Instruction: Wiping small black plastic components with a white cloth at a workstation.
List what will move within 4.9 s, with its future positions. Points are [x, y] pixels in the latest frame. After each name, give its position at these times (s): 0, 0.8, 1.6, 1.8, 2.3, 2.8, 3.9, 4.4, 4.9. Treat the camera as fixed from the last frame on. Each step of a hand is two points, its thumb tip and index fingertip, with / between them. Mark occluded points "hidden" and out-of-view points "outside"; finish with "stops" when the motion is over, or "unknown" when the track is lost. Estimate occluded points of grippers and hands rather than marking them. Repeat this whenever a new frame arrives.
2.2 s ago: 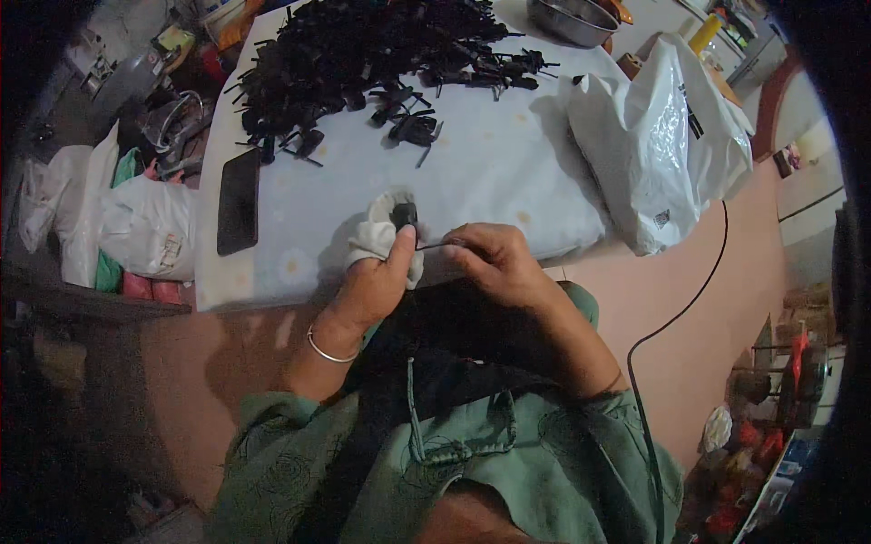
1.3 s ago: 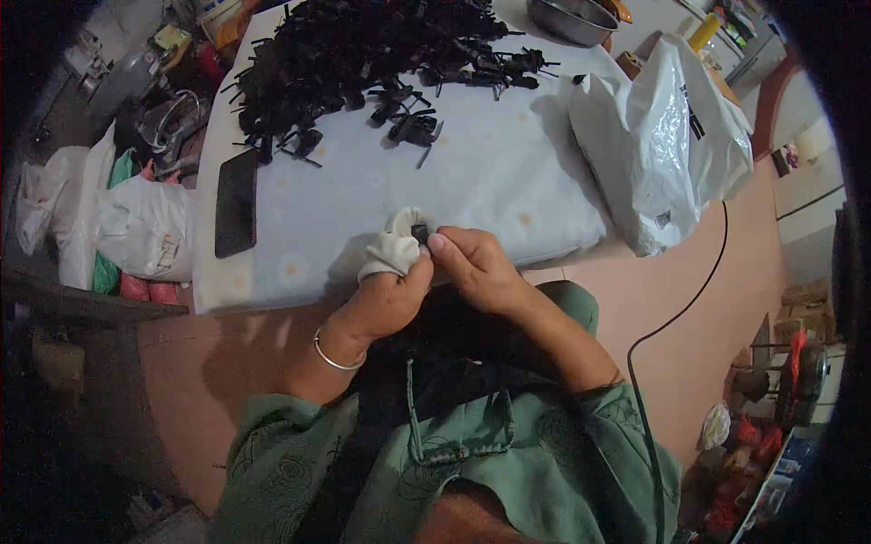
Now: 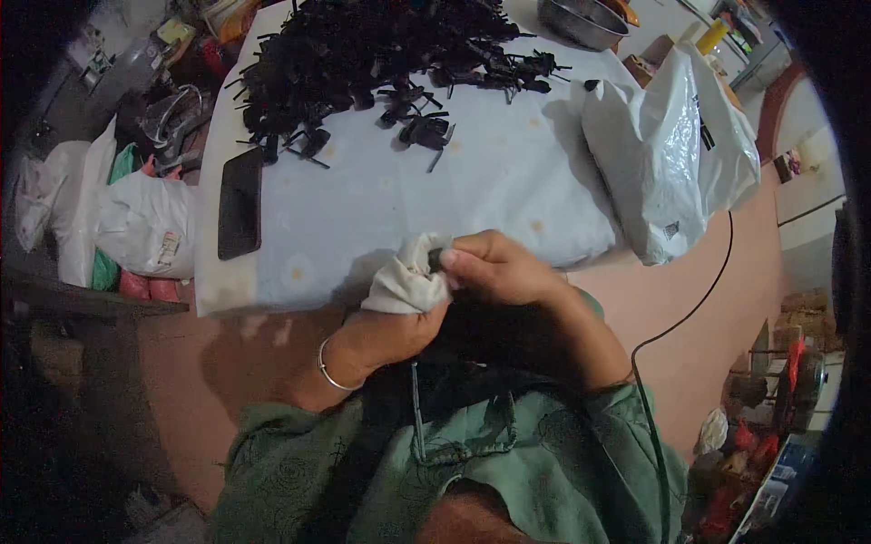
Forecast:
white cloth: [406, 280] [372, 255] [392, 254] [401, 272] [405, 280] [391, 252] [398, 260] [390, 253] [391, 250]
black plastic component: hidden [456, 209] [444, 239] [450, 253] [444, 254] [422, 233] hidden hidden hidden
black plastic component: hidden [456, 191] [463, 194] [463, 194] [463, 194] [463, 194] [460, 190] [464, 208] [437, 239]
left hand: [444, 280]/[445, 254] [419, 245]/[418, 215] [441, 249]/[441, 229] [450, 273]/[453, 251] [445, 271]/[445, 250] [431, 252]/[430, 225] [439, 258]/[439, 231] [434, 249]/[426, 221] [439, 246]/[437, 221]
right hand: [447, 251]/[458, 274] [488, 196]/[494, 196] [438, 302]/[454, 283] [455, 252]/[474, 254] [446, 259]/[446, 279] [462, 273]/[463, 265] [468, 203]/[478, 191] [475, 221]/[485, 199] [451, 273]/[461, 269]

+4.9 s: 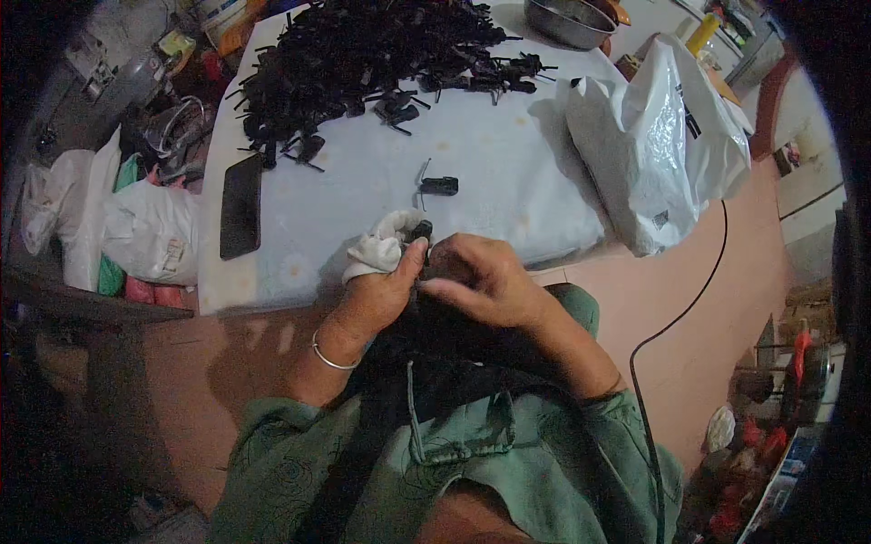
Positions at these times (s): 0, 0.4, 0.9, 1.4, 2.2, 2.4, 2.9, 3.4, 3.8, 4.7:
white cloth: [380, 248] [384, 255] [394, 269] [379, 259] [392, 278] [387, 273] [391, 280] [364, 255] [380, 259] [394, 276]
black plastic component: [421, 234] [429, 240] [429, 245] [425, 245] [427, 253] [423, 253] [426, 256] [395, 239] [412, 245] [423, 261]
left hand: [425, 242]/[424, 219] [430, 260]/[431, 239] [433, 255]/[431, 245] [423, 259]/[421, 237] [424, 266]/[428, 244] [426, 267]/[428, 247] [424, 267]/[426, 245] [402, 252]/[400, 229] [414, 262]/[419, 230] [427, 280]/[429, 259]
right hand: [436, 267]/[447, 263] [440, 246]/[452, 254] [433, 244]/[436, 265] [439, 259]/[447, 270] [429, 252]/[425, 274] [430, 256]/[427, 279] [427, 257]/[421, 280] [439, 286]/[438, 275] [446, 272]/[444, 264] [425, 266]/[432, 282]

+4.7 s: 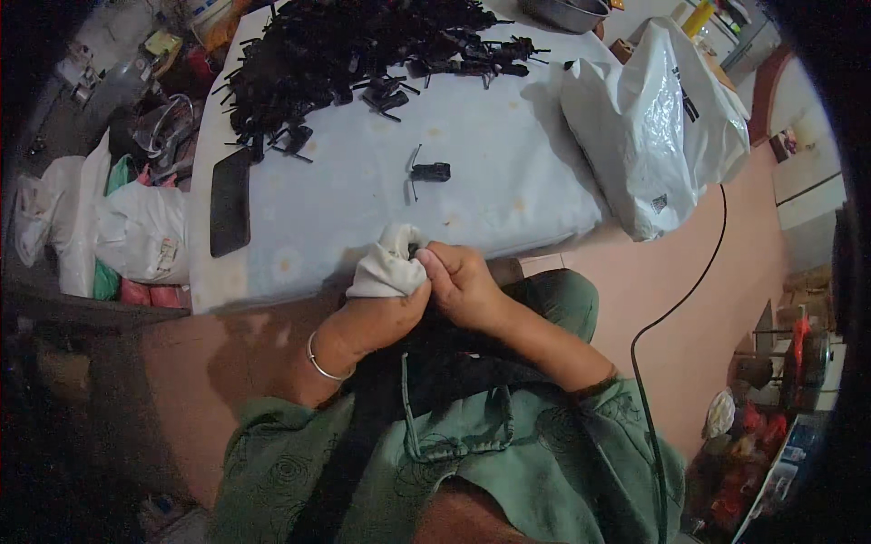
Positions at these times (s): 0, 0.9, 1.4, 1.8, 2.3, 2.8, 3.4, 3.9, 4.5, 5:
white cloth: [385, 267] [364, 233] [370, 252] [377, 260] [361, 237] [375, 242] [397, 268] [269, 154] [321, 105] [361, 99]
black plastic component: [431, 173] [408, 222] [414, 235] [411, 236] [392, 219] [405, 232] [423, 247] hidden hidden hidden
bunch of black plastic components: hidden hidden hidden hidden hidden hidden hidden [327, 82] [381, 120] [436, 150]
left hand: [419, 269]/[420, 247] [406, 233]/[404, 209] [412, 247]/[413, 219] [410, 249]/[411, 230] [397, 236]/[397, 215] [406, 251]/[414, 230] [434, 275]/[431, 262] [310, 145]/[295, 123] [372, 102]/[357, 82] [418, 105]/[418, 95]
right hand: [417, 255]/[424, 271] [426, 262]/[427, 234] [421, 242]/[431, 253] [413, 233]/[412, 256] [433, 251]/[431, 239] [424, 244]/[434, 257] [425, 252]/[430, 272] [501, 222]/[506, 241] [485, 232]/[492, 246] [496, 225]/[510, 225]

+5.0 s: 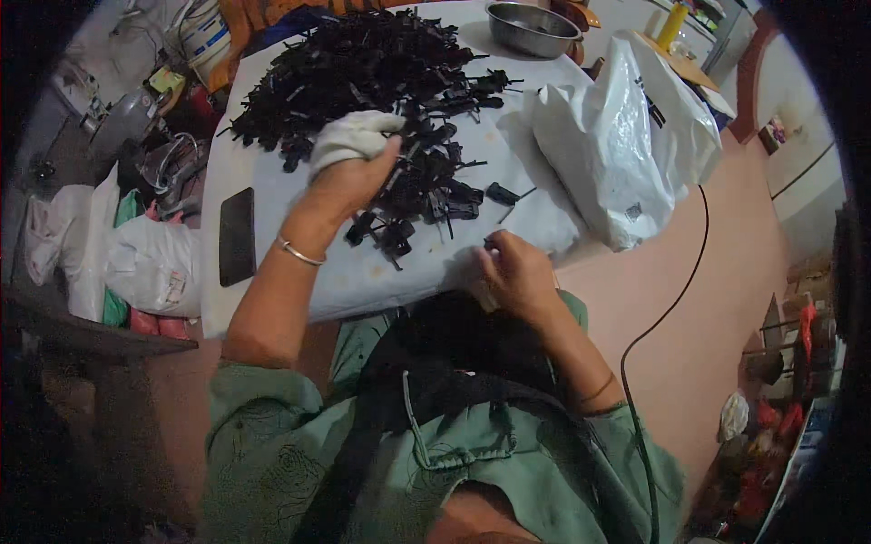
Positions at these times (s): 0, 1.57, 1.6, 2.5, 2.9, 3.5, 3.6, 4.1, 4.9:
white cloth: [351, 140] [389, 272] [388, 272] [378, 285] [382, 300] [353, 279] [366, 291] [372, 286] [365, 276]
black plastic component: hidden [422, 254] [422, 254] [405, 277] [412, 285] hidden hidden hidden hidden
black plastic component: hidden hidden hidden hidden hidden [418, 282] [413, 285] [414, 270] [400, 260]
left hand: [401, 143]/[401, 134] [426, 266]/[424, 245] [426, 268]/[424, 245] [412, 292]/[417, 268] [417, 301]/[419, 275] [391, 278]/[398, 257] [407, 294]/[418, 266] [410, 284]/[409, 261] [407, 272]/[403, 255]
right hand: [479, 249]/[492, 248] [427, 254]/[433, 272] [426, 253]/[433, 271] [421, 283]/[435, 292] [418, 281]/[434, 293] [428, 293]/[438, 274] [424, 307]/[434, 286] [414, 284]/[430, 281] [420, 282]/[422, 280]

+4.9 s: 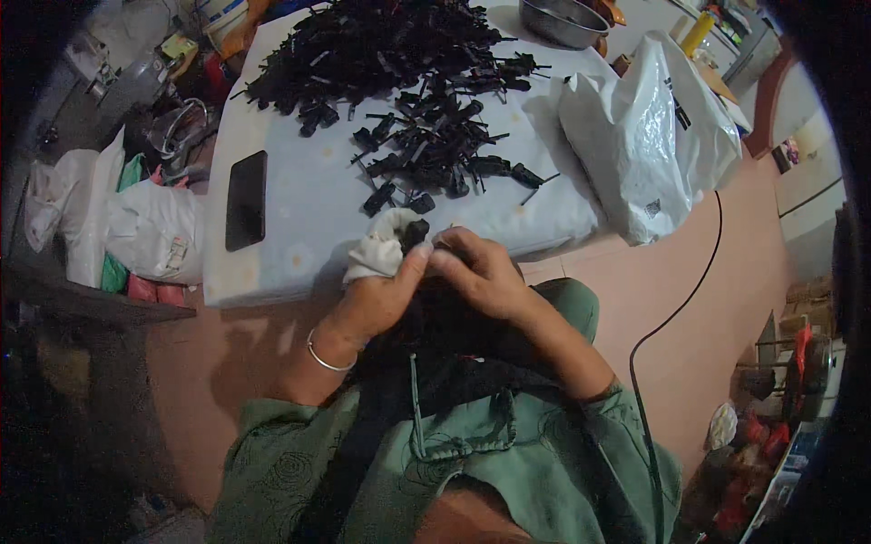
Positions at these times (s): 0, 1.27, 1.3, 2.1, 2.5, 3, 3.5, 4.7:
white cloth: [378, 249] [400, 290] [396, 292] [387, 263] [391, 269] [403, 285] [385, 262] [407, 268]
black plastic component: [421, 204] hidden hidden [419, 245] [437, 254] [434, 263] [409, 249] hidden
left hand: [422, 247]/[419, 229] [439, 288]/[435, 271] [432, 287]/[429, 267] [401, 247]/[412, 243] [434, 270]/[437, 256] [434, 275]/[433, 254] [414, 258]/[413, 231] [452, 268]/[451, 246]
right hand: [434, 258]/[436, 257] [442, 267]/[440, 275] [437, 267]/[441, 276] [439, 282]/[448, 270] [441, 252]/[454, 265] [434, 258]/[436, 275] [446, 269]/[448, 266] [522, 183]/[535, 179]

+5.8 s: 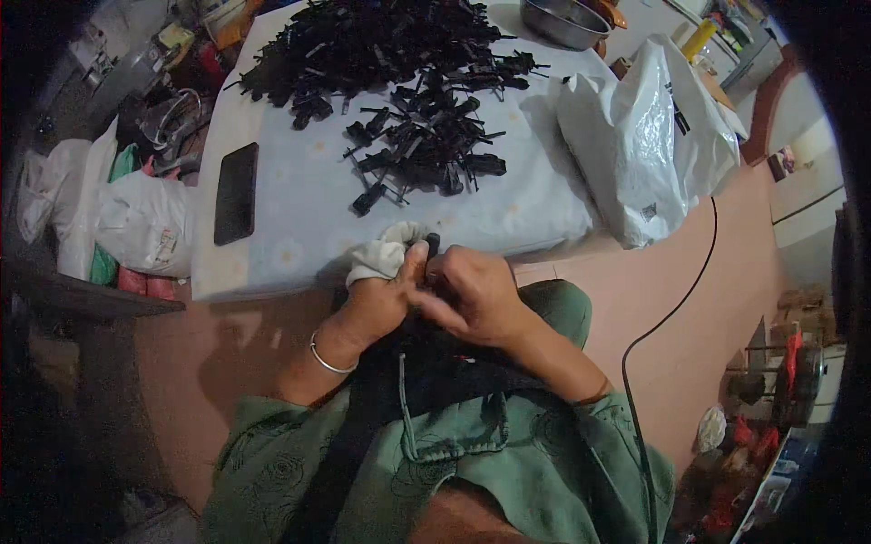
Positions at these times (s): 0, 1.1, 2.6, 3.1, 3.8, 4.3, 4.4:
white cloth: [381, 254] [382, 259] [394, 258] [399, 235] [396, 247] [376, 234] [379, 232]
black plastic component: hidden hidden hidden [440, 214] [439, 234] [411, 220] [410, 220]
left hand: [421, 247]/[426, 239] [418, 258]/[425, 241] [438, 263]/[438, 240] [441, 224]/[443, 202] [436, 249]/[437, 221] [417, 235]/[414, 213] [417, 237]/[416, 215]
right hand: [425, 272]/[444, 267] [444, 266]/[445, 257] [489, 191]/[500, 194] [477, 252]/[472, 245] [442, 242]/[443, 258] [441, 261]/[445, 263] [444, 261]/[448, 258]

